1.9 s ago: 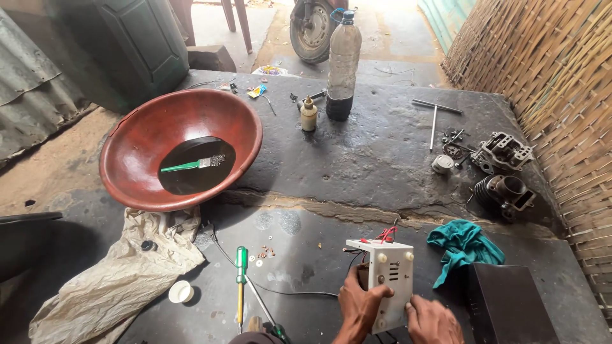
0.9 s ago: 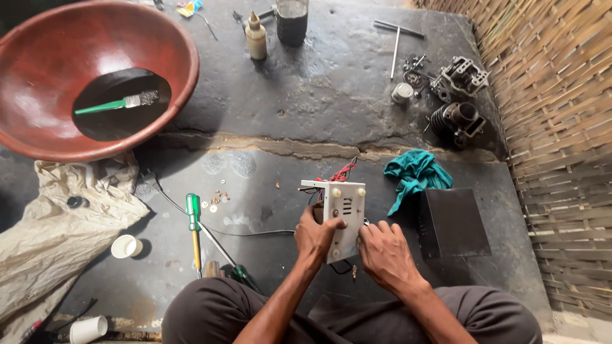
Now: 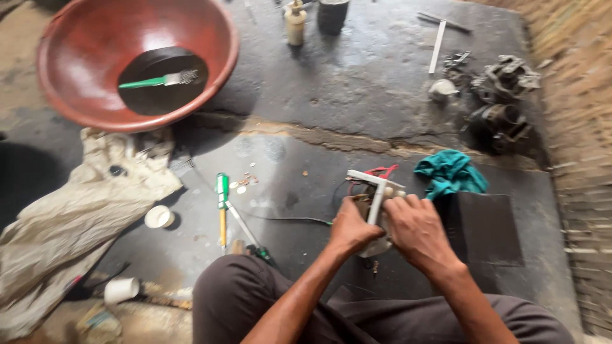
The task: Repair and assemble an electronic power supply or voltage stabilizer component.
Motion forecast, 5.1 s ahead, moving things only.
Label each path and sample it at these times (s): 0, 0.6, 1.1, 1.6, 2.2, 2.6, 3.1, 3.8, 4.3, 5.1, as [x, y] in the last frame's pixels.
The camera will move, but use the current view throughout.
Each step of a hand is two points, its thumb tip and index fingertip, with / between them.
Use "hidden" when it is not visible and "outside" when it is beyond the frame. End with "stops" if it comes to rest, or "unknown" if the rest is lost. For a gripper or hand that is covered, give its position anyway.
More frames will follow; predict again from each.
white stabilizer chassis with transformer and wires: [374, 210] [378, 206] [389, 201] [385, 187] [384, 210] [381, 205] stops
small metal nut with washer: hidden hidden hidden hidden [432, 202] [428, 191] [412, 195] [398, 199] stops
left hand: [381, 227]/[352, 202] [385, 222]/[357, 205] [400, 234]/[367, 205] [373, 231]/[342, 209] [389, 222]/[355, 202] [383, 211]/[367, 201] [383, 211]/[363, 203] [385, 213]/[356, 203] stops
right hand: [386, 217]/[388, 214] [379, 219]/[387, 217] [243, 195]/[240, 189] [234, 180]/[236, 178] [440, 202]/[436, 197] [433, 193]/[429, 189] [416, 199]/[416, 193] [401, 203]/[399, 196] [402, 204]/[407, 190] [406, 198]/[404, 197]

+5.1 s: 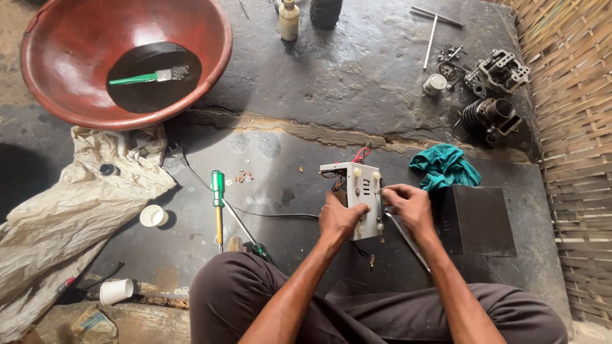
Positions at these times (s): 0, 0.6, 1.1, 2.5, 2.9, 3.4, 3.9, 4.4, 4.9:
white stabilizer chassis with transformer and wires: [361, 198] [359, 198] [361, 198] [366, 198] [371, 199] [380, 198] stops
small metal nut with washer: [381, 192] [375, 190] hidden hidden [394, 190] [407, 186] stops
left hand: [366, 209]/[336, 199] [364, 207]/[335, 196] [366, 206]/[335, 199] [372, 208]/[344, 194] [368, 204]/[357, 194] [378, 206]/[370, 193] stops
right hand: [387, 191]/[385, 190] [377, 192]/[377, 186] [380, 190]/[380, 178] [346, 166]/[346, 158] [408, 195]/[408, 188] [411, 193]/[413, 184] [409, 194]/[411, 181] [406, 192]/[407, 182] [404, 192]/[411, 183]

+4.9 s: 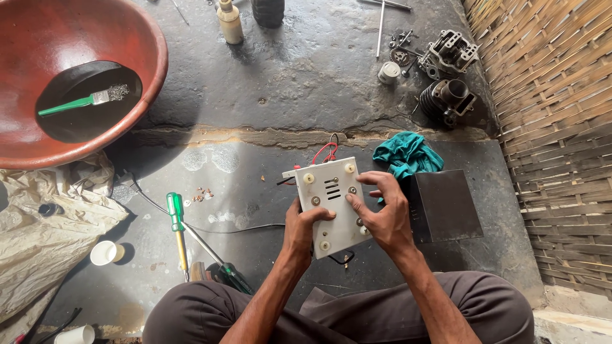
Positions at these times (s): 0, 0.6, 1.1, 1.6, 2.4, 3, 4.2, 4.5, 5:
white stabilizer chassis with transformer and wires: [331, 205] [330, 204] [332, 205] [332, 204] [327, 201] [329, 192] [335, 199] [344, 190] [355, 195]
left hand: [327, 214]/[321, 196] [327, 214]/[320, 198] [327, 213]/[321, 196] [327, 214]/[319, 198] [329, 211]/[310, 193] [333, 217]/[308, 187] [333, 226]/[316, 197] [346, 213]/[323, 192] [372, 232]/[335, 194]
right hand: [349, 196]/[356, 186] [350, 192]/[356, 185] [352, 192]/[356, 188] [351, 191]/[354, 186] [348, 193]/[357, 194] [353, 201]/[356, 204] [354, 240]/[368, 245] [238, 221]/[244, 207] [194, 204]/[194, 198]

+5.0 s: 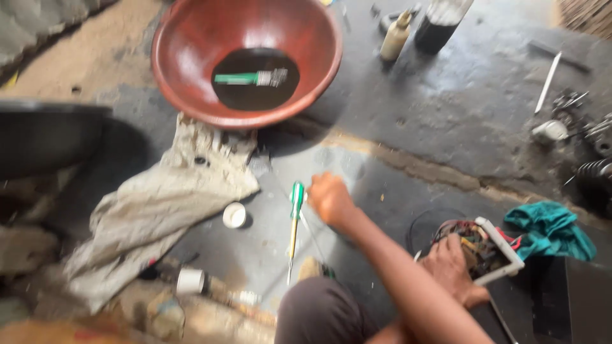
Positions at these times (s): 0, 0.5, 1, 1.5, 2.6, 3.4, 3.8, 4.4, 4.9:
white stabilizer chassis with transformer and wires: [481, 253] [466, 251] [452, 238] [439, 246] stops
small metal nut with washer: hidden hidden hidden [477, 266] [441, 265] [435, 267] [458, 255] [443, 267] [441, 266]
left hand: [492, 300]/[455, 243] [442, 298]/[423, 265] [470, 260]/[433, 227] [441, 247]/[423, 235] [439, 242]/[420, 235] [437, 242]/[418, 235] [437, 244]/[417, 235] stops
right hand: [308, 202]/[310, 197] [308, 197]/[311, 192] [477, 256]/[467, 243] [497, 269]/[484, 262] [448, 271]/[443, 260] [462, 265]/[457, 253] [469, 262]/[453, 254] [451, 273]/[443, 261] [447, 267]/[444, 261]

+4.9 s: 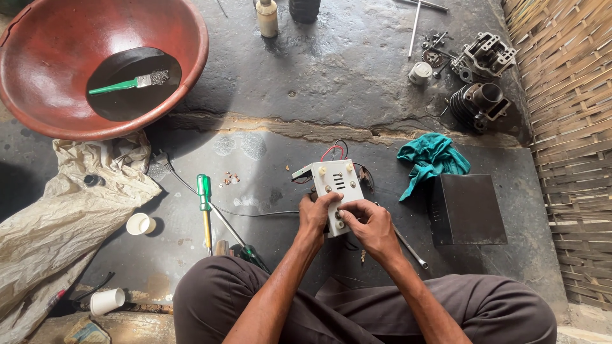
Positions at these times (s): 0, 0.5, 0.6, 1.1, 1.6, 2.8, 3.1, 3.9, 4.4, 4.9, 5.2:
white stabilizer chassis with transformer and wires: [338, 194] [338, 194] [338, 195] [339, 194] [339, 194] [343, 196] [344, 197] [343, 196] [351, 199] stops
steel ring spanner: [408, 246] [408, 246] [408, 246] [408, 246] [408, 246] [399, 236] [383, 225] [376, 207] [373, 197] [363, 236] [375, 214]
left hand: [337, 196]/[324, 194] [337, 196]/[324, 194] [337, 196]/[324, 194] [339, 197]/[324, 194] [339, 195]/[324, 192] [349, 207]/[329, 194] [349, 209]/[336, 196] [348, 208]/[328, 193] [354, 215]/[333, 188] [351, 216]/[332, 194] [348, 211]/[331, 191]
right hand: [341, 213]/[341, 208] [340, 214]/[343, 212] [340, 215]/[344, 213] [343, 210]/[346, 211] [340, 216]/[347, 211] [391, 230]/[399, 224] [385, 218]/[386, 204] [370, 205]/[364, 201] [367, 195]/[371, 193] [362, 217]/[359, 221] [369, 206]/[364, 207]

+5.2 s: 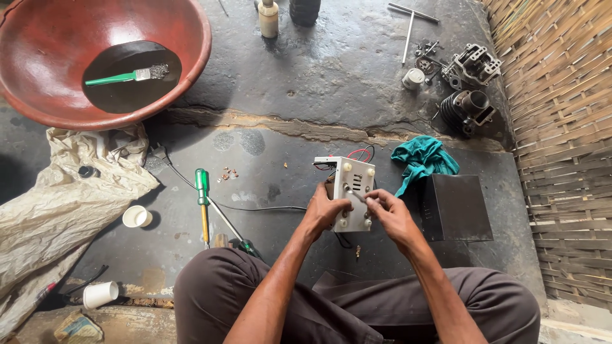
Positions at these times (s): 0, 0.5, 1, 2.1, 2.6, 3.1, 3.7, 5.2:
white stabilizer chassis with transformer and wires: [352, 192] [352, 193] [353, 195] [354, 196] [362, 203] [365, 203] [364, 205] [370, 205]
steel ring spanner: [374, 209] [376, 195] [373, 218] [370, 226] [399, 202] [403, 163] [384, 159] [406, 167]
left hand: [348, 205]/[330, 188] [349, 208]/[334, 190] [349, 208]/[332, 192] [352, 208]/[334, 194] [359, 216]/[342, 187] [365, 220]/[347, 188] [374, 211]/[350, 186] [373, 221]/[355, 197]
right hand: [367, 202]/[362, 203] [372, 193]/[371, 189] [366, 203]/[364, 215] [367, 204]/[363, 215] [391, 201]/[386, 206] [389, 183]/[382, 184] [380, 188]/[384, 181] [384, 203]/[390, 190]

